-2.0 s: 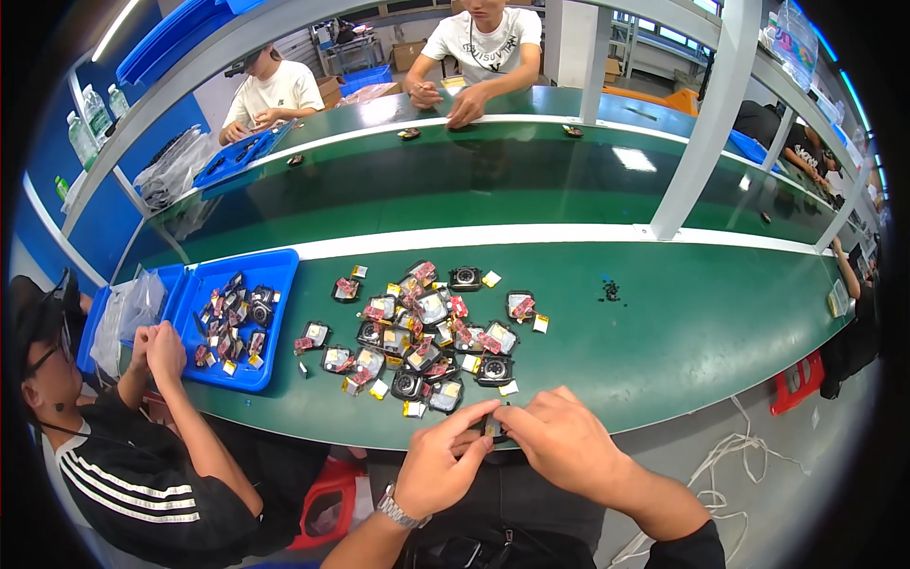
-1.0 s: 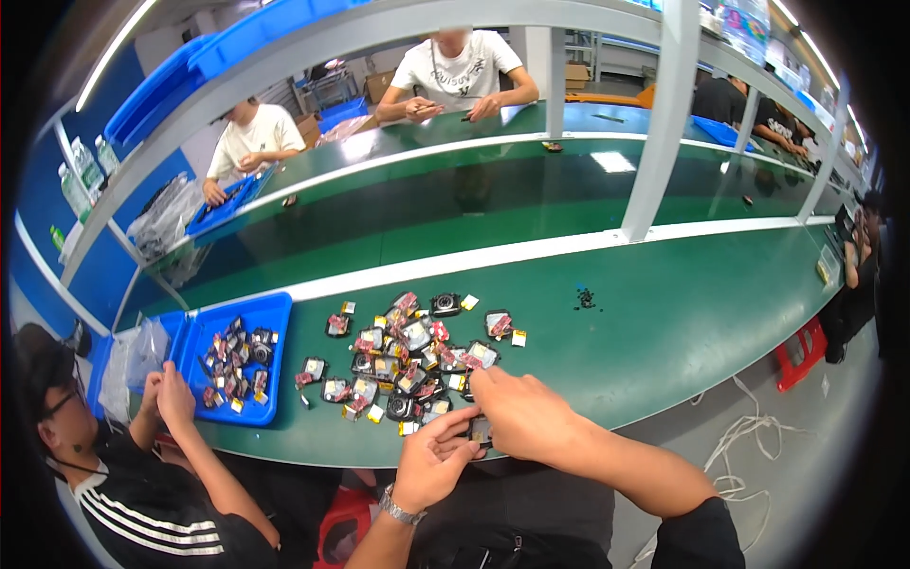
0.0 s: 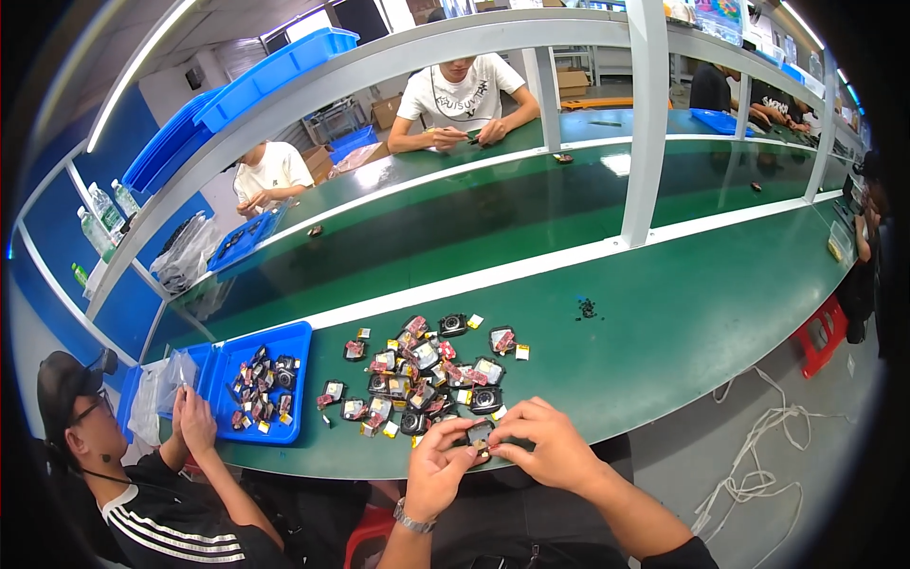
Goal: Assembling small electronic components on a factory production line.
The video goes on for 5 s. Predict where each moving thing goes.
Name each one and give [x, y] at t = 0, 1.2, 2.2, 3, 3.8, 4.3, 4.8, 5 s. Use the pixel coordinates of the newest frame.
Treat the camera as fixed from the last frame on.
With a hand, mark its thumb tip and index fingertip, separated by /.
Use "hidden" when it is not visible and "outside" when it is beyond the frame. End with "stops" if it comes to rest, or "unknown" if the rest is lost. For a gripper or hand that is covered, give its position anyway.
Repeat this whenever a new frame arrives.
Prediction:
left hand: [472, 449]/[468, 422] [464, 443]/[469, 427] [469, 448]/[466, 431] [469, 447]/[476, 443] [469, 451]/[469, 427] [460, 452]/[464, 432] stops
right hand: [496, 451]/[495, 440] [491, 439]/[488, 428] [485, 448]/[487, 443] [487, 461]/[488, 453] [486, 459]/[485, 449] [479, 460]/[477, 447] [475, 460]/[470, 447] [472, 462]/[469, 449]

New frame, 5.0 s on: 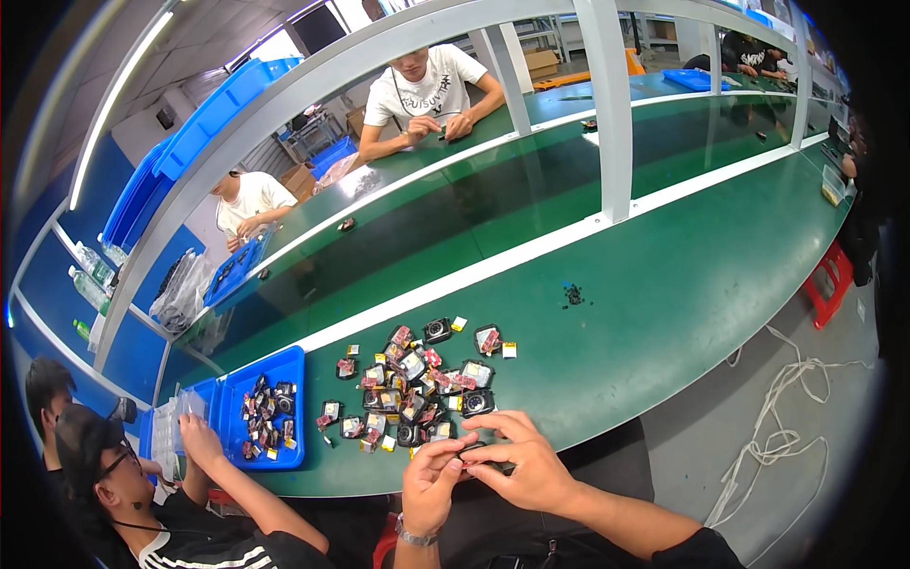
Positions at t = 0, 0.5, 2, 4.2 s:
black mini camera module with red circuit board and battery: [472, 452] [474, 451] [455, 444] [339, 302]
left hand: [455, 459]/[457, 443] [452, 459]/[452, 443] [456, 453]/[451, 431] [367, 316]/[366, 304]
right hand: [471, 468]/[465, 455] [472, 466]/[466, 455] [473, 456]/[469, 444] [559, 387]/[559, 382]

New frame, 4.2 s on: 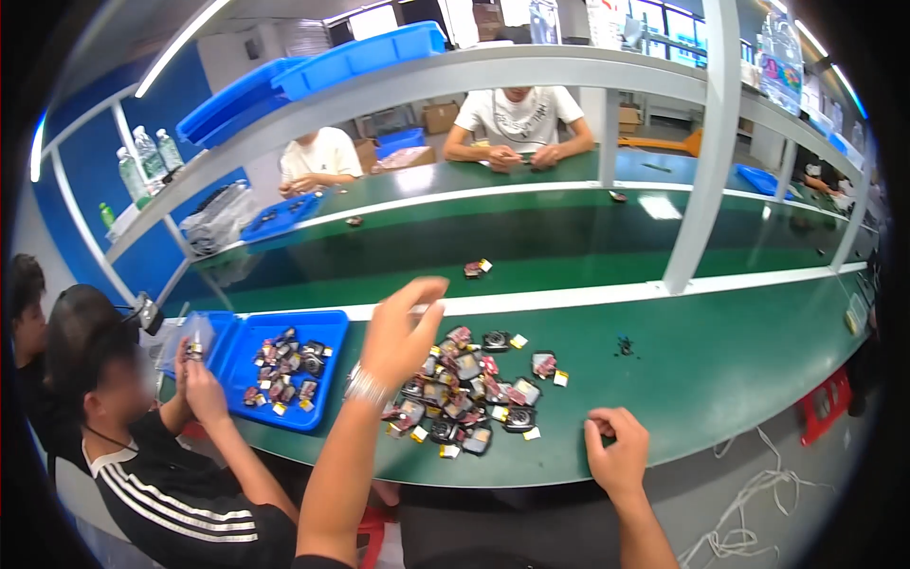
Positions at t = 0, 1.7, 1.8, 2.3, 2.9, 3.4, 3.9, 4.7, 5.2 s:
black mini camera module with red circuit board and battery: [545, 366] [527, 491] [524, 488] [522, 491] [523, 498] [524, 497] [520, 495] [538, 470] [540, 455]
left hand: [444, 306]/[445, 294] [511, 495]/[519, 474] [511, 494]/[519, 474] [507, 507]/[513, 494] [505, 507]/[512, 485] [503, 506]/[508, 487] [500, 504]/[503, 485] [529, 468]/[533, 453] [530, 457]/[533, 448]
right hand: [595, 426]/[597, 421] [534, 510]/[526, 494] [533, 505]/[526, 493] [522, 507]/[521, 498] [523, 512]/[525, 502] [517, 514]/[515, 499] [516, 512]/[516, 500] [544, 470]/[543, 462] [544, 466]/[542, 457]

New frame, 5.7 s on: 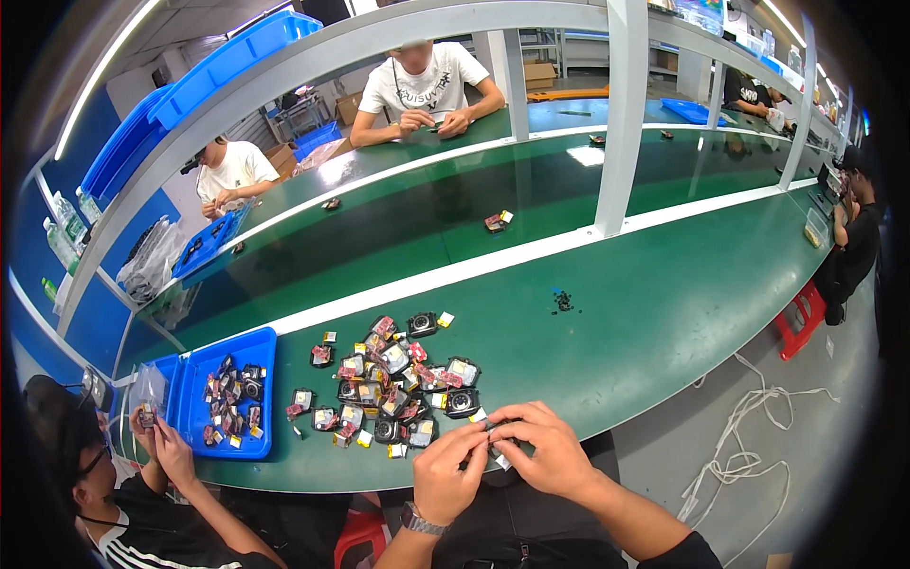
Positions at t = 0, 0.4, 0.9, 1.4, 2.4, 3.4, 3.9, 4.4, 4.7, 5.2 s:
left hand: [481, 442]/[483, 432] [483, 445]/[484, 434] [480, 448]/[482, 438] [479, 450]/[481, 440] [479, 450]/[481, 441] [448, 472]/[452, 477] [412, 496]/[414, 496] [256, 450]/[257, 451] [257, 452]/[254, 447] [435, 487]/[439, 485]
right hand: [498, 446]/[494, 438] [499, 446]/[495, 438] [499, 448]/[495, 440] [494, 452]/[490, 442] [495, 451]/[494, 446] [506, 431]/[505, 405] [590, 308]/[590, 302] [588, 312]/[588, 306] [591, 307]/[584, 302] [584, 310]/[583, 309]

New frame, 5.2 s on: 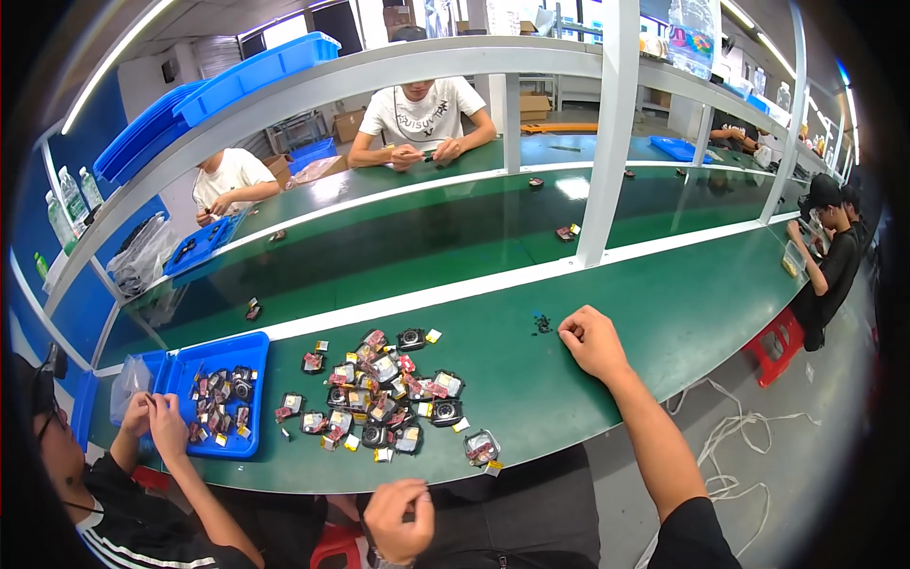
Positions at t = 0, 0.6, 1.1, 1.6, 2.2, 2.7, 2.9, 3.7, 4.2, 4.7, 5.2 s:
black mini camera module with red circuit board and battery: [481, 448] [481, 448] [481, 448] [479, 453] [470, 453] stops
left hand: [419, 493]/[422, 491] [464, 487]/[476, 476] [461, 501]/[468, 495] [448, 477]/[448, 466] [453, 479]/[453, 469] stops
right hand: [565, 333]/[564, 332] [476, 481]/[478, 471] [475, 500]/[473, 489] [481, 471]/[480, 463] [472, 477]/[473, 466] stops

